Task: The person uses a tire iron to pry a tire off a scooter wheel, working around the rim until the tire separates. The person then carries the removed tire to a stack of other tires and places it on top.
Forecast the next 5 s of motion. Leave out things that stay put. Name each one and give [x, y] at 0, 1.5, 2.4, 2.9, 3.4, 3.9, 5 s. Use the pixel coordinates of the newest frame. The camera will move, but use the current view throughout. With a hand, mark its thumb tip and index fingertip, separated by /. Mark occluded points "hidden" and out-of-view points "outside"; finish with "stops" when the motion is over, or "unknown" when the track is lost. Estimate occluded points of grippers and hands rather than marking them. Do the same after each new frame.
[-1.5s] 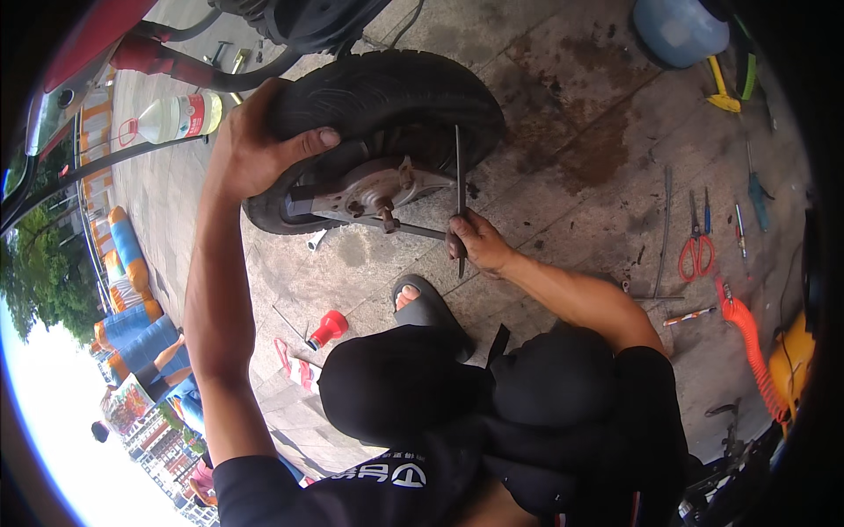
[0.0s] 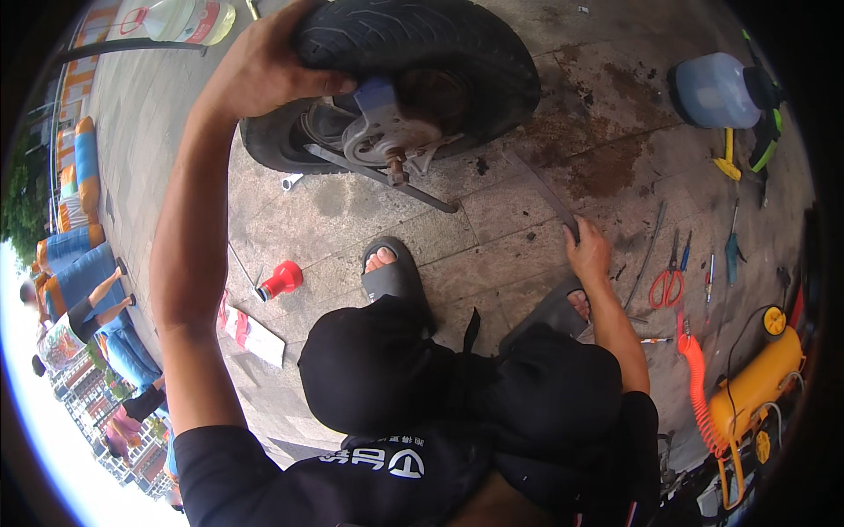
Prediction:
black scooter tire: [402, 53] [422, 57] [469, 20] [472, 8] [470, 12] [481, 6] [515, 124]
scooter wheel rim with hub: [389, 125] [434, 125] [461, 97] [460, 91] [455, 96] [470, 87] [461, 148]
flat steel tire iron: [547, 195] [510, 194] [526, 212] [663, 191] [697, 140] [661, 96] [667, 108]
left hand: [342, 82]/[339, 2] [325, 160]/[301, 85] [403, 52]/outside [426, 26]/outside [414, 32]/outside [431, 26]/outside [425, 91]/[486, 13]
right hand: [568, 232]/[576, 219] [583, 73]/outside [557, 243]/[565, 229] [685, 253]/[683, 222] [727, 179]/[718, 148] [682, 155]/[678, 135] [695, 156]/[701, 152]

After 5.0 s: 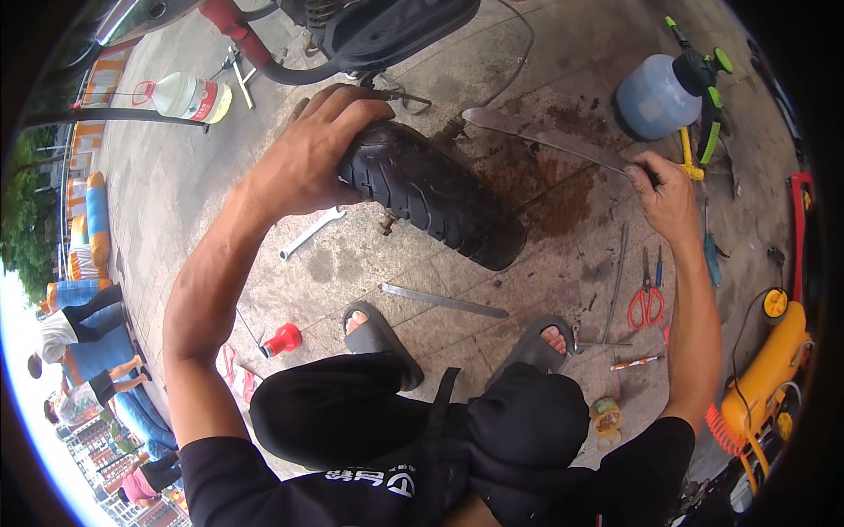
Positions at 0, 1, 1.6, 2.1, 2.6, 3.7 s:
black scooter tire: [433, 191] [440, 202] [438, 192] [412, 182] [411, 176] [397, 169]
scooter wheel rim with hub: [392, 217] [395, 222] [415, 227] [433, 132] [437, 125] [446, 123]
flat steel tire iron: [561, 140] [505, 146] [446, 117] [483, 142] [410, 206] [451, 250]
left hand: [365, 175]/[394, 107] [380, 186]/[412, 118] [390, 179]/[411, 117] [389, 172]/[407, 132] [382, 165]/[407, 132] [413, 221]/[341, 156]
right hand: [624, 171]/[633, 165] [526, 125]/[551, 132] [589, 57]/[609, 31] [578, 251]/[552, 227] [404, 305]/[432, 271] [423, 348]/[455, 301]

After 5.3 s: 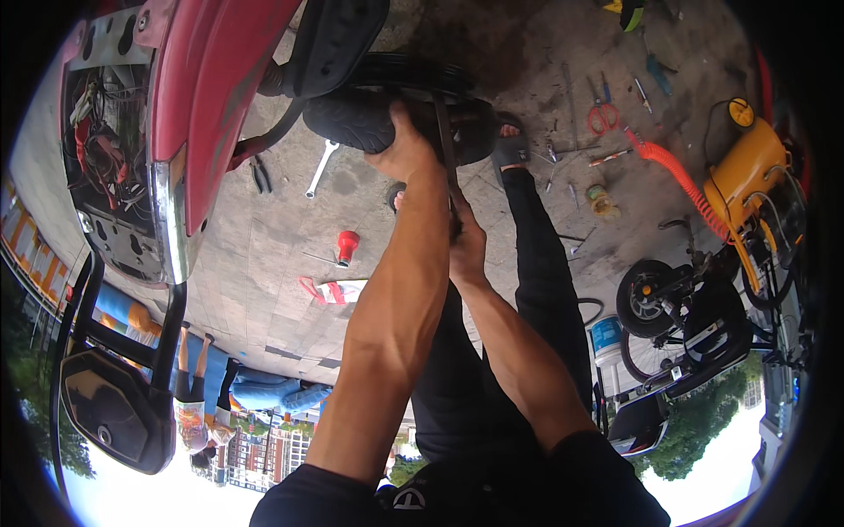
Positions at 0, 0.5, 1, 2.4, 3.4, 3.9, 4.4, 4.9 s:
black scooter tire: [376, 125] [373, 122] [393, 133] [401, 162] [402, 144] [398, 139] [400, 140] [412, 144]
scooter wheel rim with hub: [415, 76] [414, 72] [405, 82] [408, 101] [409, 92] [408, 82] [410, 83] [416, 87]
flat steel tire iron: [447, 152] [444, 147] [441, 135] [431, 143] [442, 134] [442, 123] [440, 127] [459, 128]
flat steel tire iron: hidden hidden hidden hidden [540, 128] [503, 166] [506, 161] [554, 88]
left hand: [396, 102]/[377, 142] [396, 103]/[380, 143] [441, 130]/[384, 164] [432, 164]/[395, 167] [447, 146]/[396, 162] [446, 137]/[396, 159] [444, 140]/[393, 156] [464, 147]/[410, 162]
right hand: [435, 221]/[450, 186] [426, 209]/[446, 177] [440, 238]/[449, 199] [462, 176]/[460, 170] [586, 143]/[569, 129] [519, 210]/[518, 188] [534, 207]/[529, 187] [560, 108]/[565, 93]

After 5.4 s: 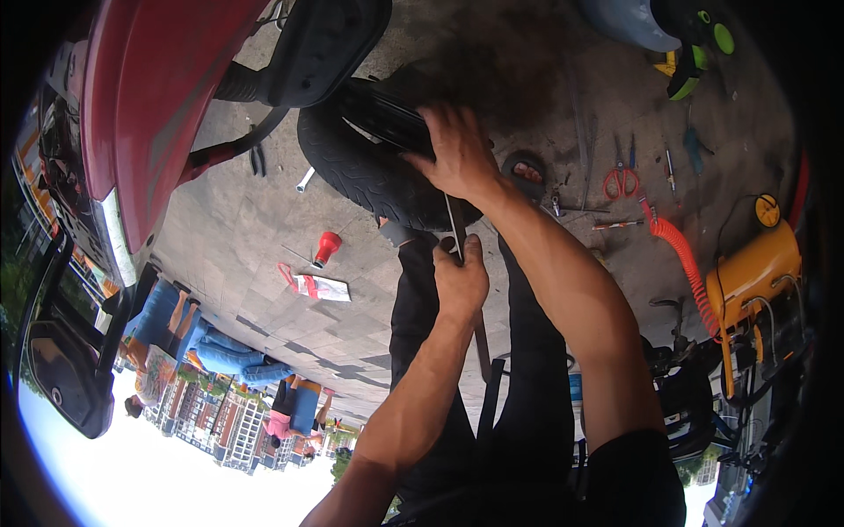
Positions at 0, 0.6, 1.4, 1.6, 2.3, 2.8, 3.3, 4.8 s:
black scooter tire: [376, 178] [375, 184] [389, 197] [388, 195] [389, 198] [399, 186] [399, 186] [387, 194]
scooter wheel rim with hub: [396, 121] [380, 119] [387, 135] [386, 134] [383, 134] [401, 135] stops
flat steel tire iron: [466, 270] [466, 254] [465, 233] stops
flat steel tire iron: [580, 138] [580, 138] [580, 138] hidden hidden hidden hidden [545, 180]
left hand: [471, 240]/[450, 240] [364, 215]/[384, 214] [366, 161]/[329, 168] [367, 160]/[332, 164] [365, 172]/[329, 187] [388, 162]/[355, 169] [383, 163]/[353, 173] [299, 140]/[318, 138]
right hand: [411, 152]/[424, 105] [403, 152]/[399, 104] [414, 169]/[403, 121] [419, 166]/[416, 128] [380, 155]/[402, 145] [402, 126]/[443, 103] [394, 124]/[426, 96] [613, 191]/[596, 176]

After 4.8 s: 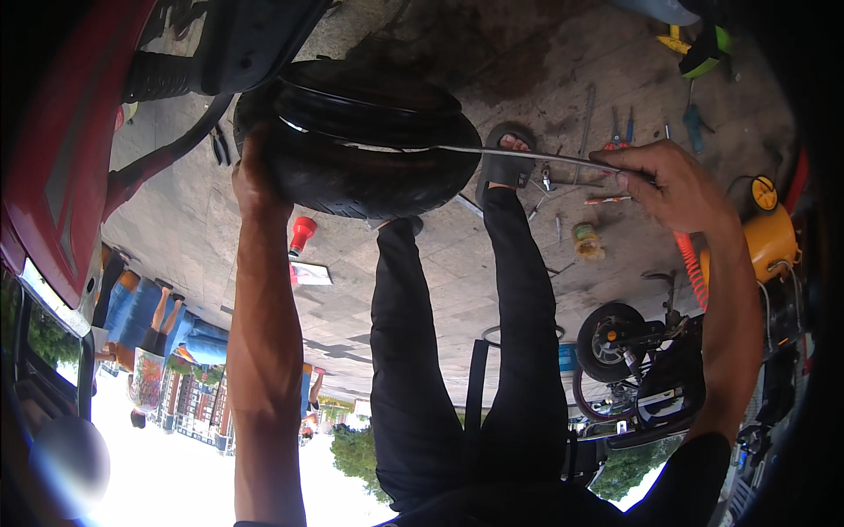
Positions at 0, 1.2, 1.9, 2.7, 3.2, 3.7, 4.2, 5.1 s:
black scooter tire: [359, 178] [367, 145] [359, 138] [363, 143] [368, 165] [371, 174] [364, 157] [369, 166]
scooter wheel rim with hub: [369, 108] [374, 83] [379, 68] [377, 77] [373, 104] [384, 116] [389, 110] [392, 117]
flat steel tire iron: [541, 157] [499, 181] [449, 182] [458, 179] [494, 202] [448, 198] [394, 199] [370, 199]
left hand: [253, 127]/[278, 120] [271, 88]/[292, 104] [271, 87]/[295, 106] [281, 102]/[293, 121] [290, 124]/[296, 125] [325, 141]/[307, 146] [343, 134]/[323, 149] [334, 148]/[321, 158]
right hand: [623, 176]/[603, 157] [524, 252]/[522, 205] [430, 237]/[445, 209] [441, 241]/[454, 213] [517, 257]/[514, 225] [501, 250]/[484, 215] [390, 241]/[400, 198] [360, 263]/[374, 223]

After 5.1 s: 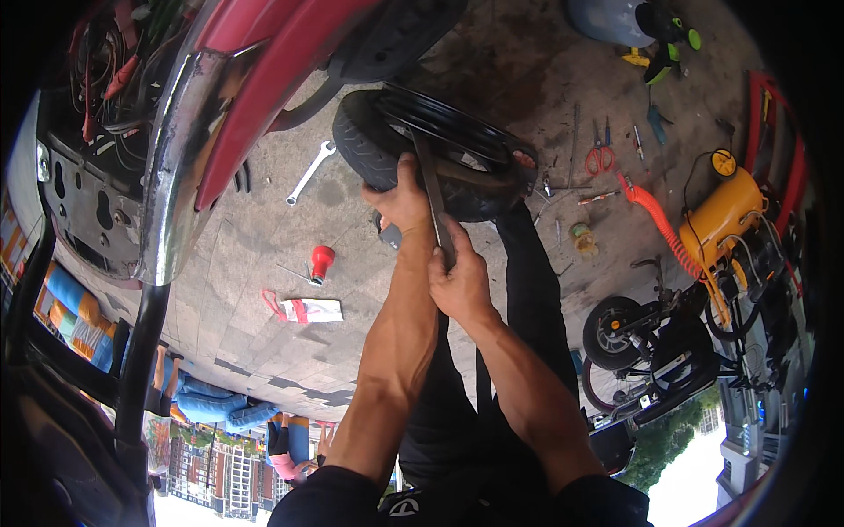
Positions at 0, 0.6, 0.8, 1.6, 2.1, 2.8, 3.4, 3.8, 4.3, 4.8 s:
black scooter tire: [429, 171] [428, 180] [427, 189] [437, 193] [437, 175] [428, 162] [446, 170] [429, 187] [441, 178] [448, 179]
flat steel tire iron: [501, 215] [501, 215] [501, 215] [501, 215] [501, 215] [501, 215] [501, 215] [457, 210] stops
flat steel tire iron: [434, 198] [496, 211] [517, 206] [515, 203] [521, 169] [475, 237] [385, 228] [343, 218] [354, 215] [345, 217]
left hand: [404, 152]/[376, 168] [402, 153]/[368, 157] [389, 160]/[362, 165] [401, 162]/[370, 170] [437, 165]/[390, 178] [479, 172]/[431, 181] [430, 165]/[425, 167] [373, 159]/[376, 166] [390, 149]/[395, 157] [391, 147]/[392, 154]
right hand: [438, 249]/[447, 213] [534, 253]/[526, 222] [559, 237]/[554, 219] [575, 255]/[546, 219] [567, 181]/[534, 184] [472, 263]/[485, 217] [457, 260]/[447, 228] [473, 231]/[483, 222] [484, 225]/[487, 221] [484, 225]/[485, 221]

